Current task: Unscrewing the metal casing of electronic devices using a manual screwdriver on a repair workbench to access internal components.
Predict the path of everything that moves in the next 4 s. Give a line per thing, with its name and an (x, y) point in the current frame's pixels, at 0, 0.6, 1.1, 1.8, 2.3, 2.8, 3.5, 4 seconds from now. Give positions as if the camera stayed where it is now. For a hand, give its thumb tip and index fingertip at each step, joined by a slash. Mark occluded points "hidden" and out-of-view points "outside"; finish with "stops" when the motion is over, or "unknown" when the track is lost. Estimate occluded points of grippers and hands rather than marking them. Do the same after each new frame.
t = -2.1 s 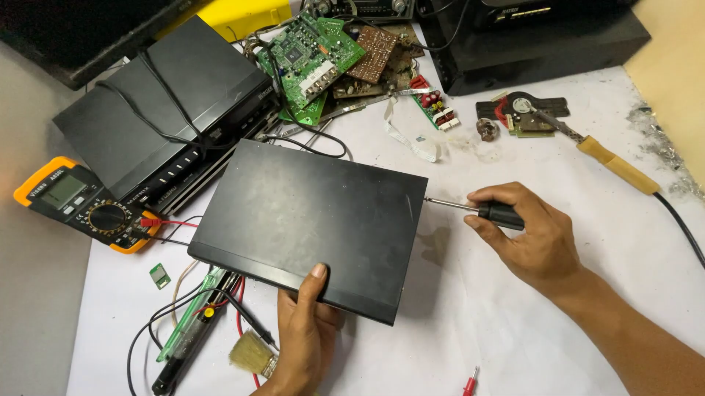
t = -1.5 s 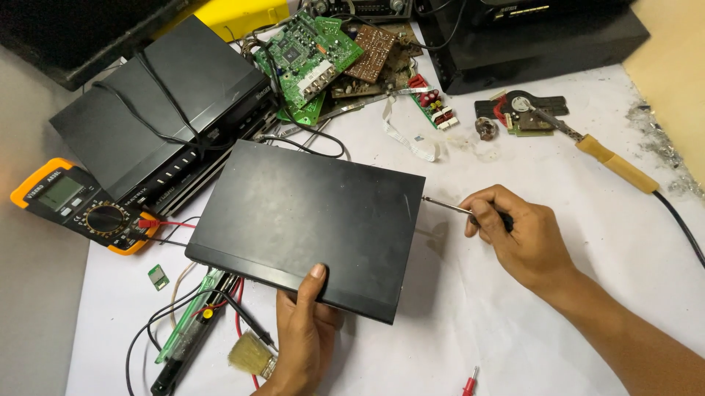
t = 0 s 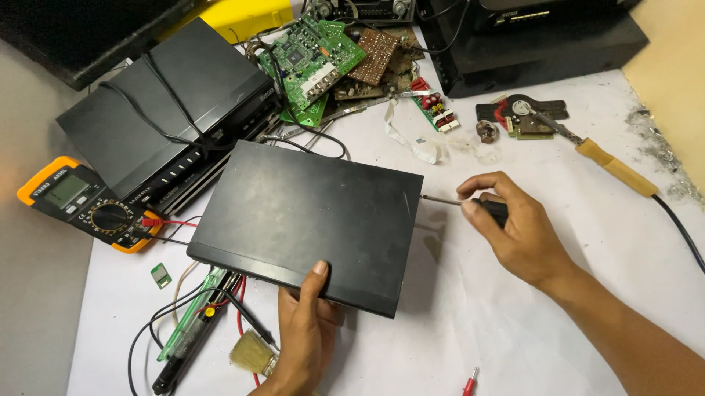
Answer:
black-handled screwdriver: (474, 206) (475, 204) (474, 208) (471, 209) (472, 205) (473, 204) (472, 210) (461, 215)
left hand: (323, 263)/(328, 263) (322, 263)/(323, 246) (322, 263)/(322, 245) (324, 263)/(330, 260) (321, 266)/(316, 250) (322, 265)/(314, 246) (325, 263)/(326, 264) (326, 263)/(326, 274)
right hand: (468, 204)/(461, 195) (460, 210)/(469, 200) (457, 214)/(471, 197) (469, 194)/(459, 192) (463, 205)/(462, 194) (467, 198)/(454, 198) (466, 213)/(470, 209) (448, 223)/(449, 206)

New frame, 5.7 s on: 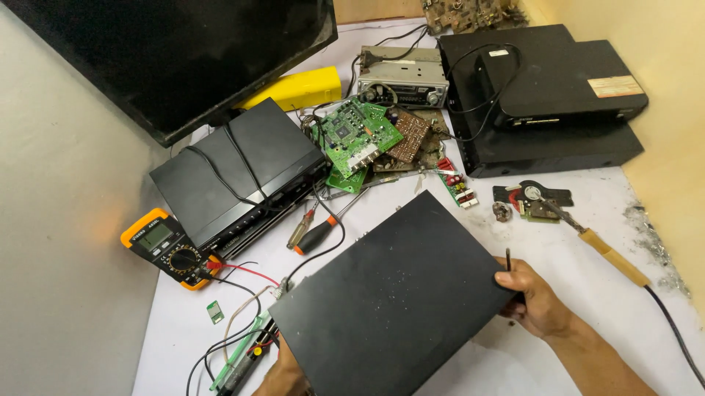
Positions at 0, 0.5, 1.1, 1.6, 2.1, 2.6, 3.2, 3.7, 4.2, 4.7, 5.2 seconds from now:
black metal-cased DVD player: (391, 303) (413, 313) (350, 242) (355, 256) (357, 255) (355, 252) (363, 248) stops
black-handled screwdriver: (509, 266) (499, 238) (532, 270) (548, 291) (532, 284) (523, 287) (513, 304) (511, 285) (490, 267) stops
small metal screw: hidden hidden (493, 298) (493, 298) (493, 298) (493, 298) (482, 288) (472, 280) (456, 263) stops
left hand: (334, 375)/(351, 370) (318, 351)/(366, 322) (344, 314)/(355, 281) (344, 322)/(377, 322) (342, 309)/(380, 295) (340, 306)/(377, 303) (352, 312)/(362, 339) (360, 312)/(389, 318) (368, 311)/(397, 306) (368, 311)/(400, 313) (371, 310)/(404, 309)
right hand: (496, 277)/(493, 293) (495, 244)/(479, 265) (507, 273)/(497, 262) (527, 296)/(526, 293) (512, 285)/(514, 275) (507, 287)/(508, 279) (505, 304)/(496, 298) (478, 284)/(475, 275) (461, 265)/(459, 259) (458, 261)/(459, 255) (457, 264)/(461, 260)

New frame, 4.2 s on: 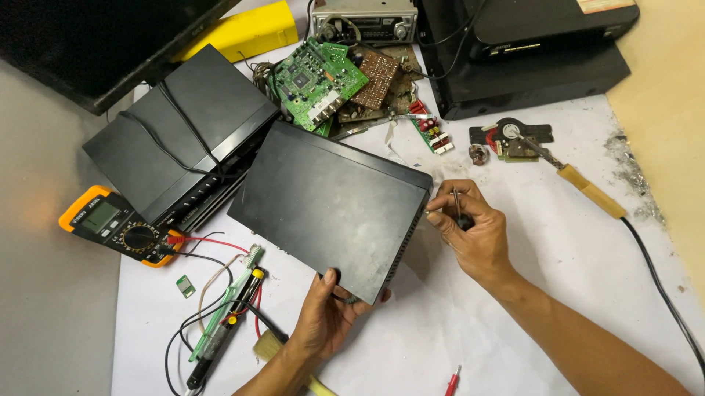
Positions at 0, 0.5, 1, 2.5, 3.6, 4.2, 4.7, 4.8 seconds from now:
left hand: (336, 271)/(369, 262) (336, 271)/(372, 269) (338, 270)/(376, 265) (351, 278)/(354, 261) (345, 276)/(343, 282) (348, 276)/(335, 305) (347, 275)/(338, 301) (347, 275)/(341, 299)

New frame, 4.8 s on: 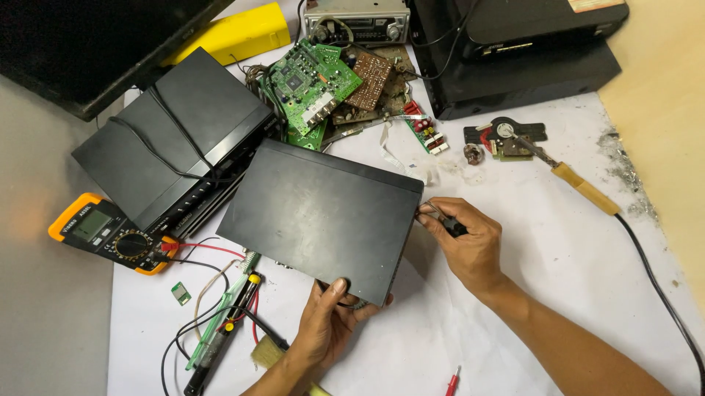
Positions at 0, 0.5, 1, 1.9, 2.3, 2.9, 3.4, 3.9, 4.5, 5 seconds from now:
black-handled screwdriver: (446, 220) (447, 223) (444, 220) (462, 236) (458, 235) (456, 234) (460, 229) stops
left hand: (344, 279)/(339, 303) (344, 278)/(334, 298) (345, 280)/(340, 295) (344, 278)/(348, 276) (345, 279)/(346, 277) (346, 278)/(349, 271) (347, 279)/(343, 276) (348, 279)/(346, 276) stops
right hand: (422, 219)/(427, 206) (422, 220)/(429, 207) (422, 216)/(428, 209) (454, 232)/(453, 222) (454, 231)/(446, 227) (451, 232)/(444, 227) (451, 225)/(443, 222) (454, 225)/(460, 212) (453, 229)/(459, 213) (452, 229)/(458, 220)

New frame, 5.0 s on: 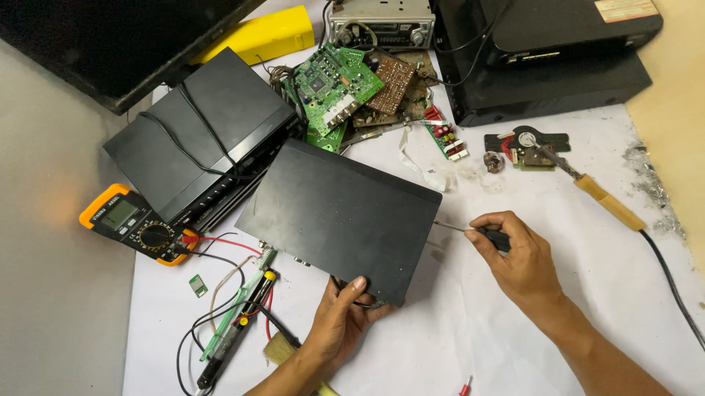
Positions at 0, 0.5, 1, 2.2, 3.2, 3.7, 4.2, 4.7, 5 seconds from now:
black metal-cased DVD player: (339, 220) (338, 219) (338, 220) (338, 219) (339, 218) (338, 218) (337, 219) (354, 211) (355, 214)
black-handled screwdriver: (479, 233) (477, 234) (477, 232) (472, 237) (517, 224) (560, 278) (525, 285) (482, 275) (470, 263)
small metal screw: hidden hidden hidden hidden (504, 274) (504, 274) (501, 277) (452, 271) (441, 261)
left hand: (364, 277)/(365, 272) (362, 278)/(361, 269) (364, 278)/(365, 263) (362, 277)/(361, 267) (362, 276)/(359, 265) (363, 275)/(361, 264) (364, 275)/(362, 278) (389, 262)/(406, 254) (385, 266)/(410, 255)
right hand: (471, 235)/(478, 226) (472, 232)/(477, 224) (477, 226)/(480, 220) (464, 239)/(463, 237) (505, 231)/(503, 216) (544, 285)/(538, 270) (507, 286)/(506, 276) (463, 280)/(458, 271) (446, 270)/(448, 256)

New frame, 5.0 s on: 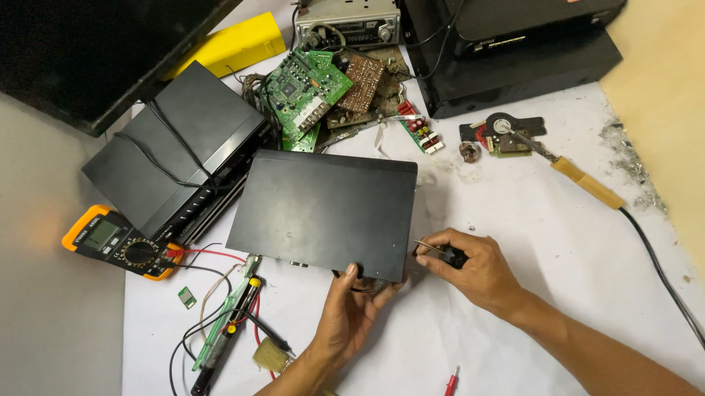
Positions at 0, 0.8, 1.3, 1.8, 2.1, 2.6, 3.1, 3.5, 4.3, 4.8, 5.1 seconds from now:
black metal-cased DVD player: (325, 215) (320, 215) (321, 215) (321, 214) (320, 215) (321, 215) (322, 216) (321, 216) (295, 214) (300, 211) (294, 206)
black-handled screwdriver: (444, 253) (438, 267) (429, 264) (429, 263) (433, 272) (432, 278) (430, 275) (431, 278) (417, 264) (419, 266) (440, 258)
small metal screw: (414, 254) (402, 272) hidden hidden hidden hidden hidden hidden hidden hidden (392, 252)
left hand: (357, 264)/(384, 251) (341, 269)/(357, 271) (343, 270)/(357, 271) (343, 267)/(372, 257) (343, 268)/(370, 255) (351, 266)/(372, 267) (355, 268)/(367, 279) (355, 266)/(382, 266) (346, 264)/(356, 244) (350, 269)/(355, 255) (344, 259)/(360, 240)
right hand: (421, 262)/(423, 248) (406, 278)/(412, 267) (395, 278)/(401, 268) (400, 276)/(405, 265) (400, 279)/(403, 268) (405, 279)/(409, 267) (404, 276)/(408, 264) (405, 277)/(409, 265) (398, 262)/(399, 253) (399, 264)/(403, 255) (439, 262)/(430, 244)

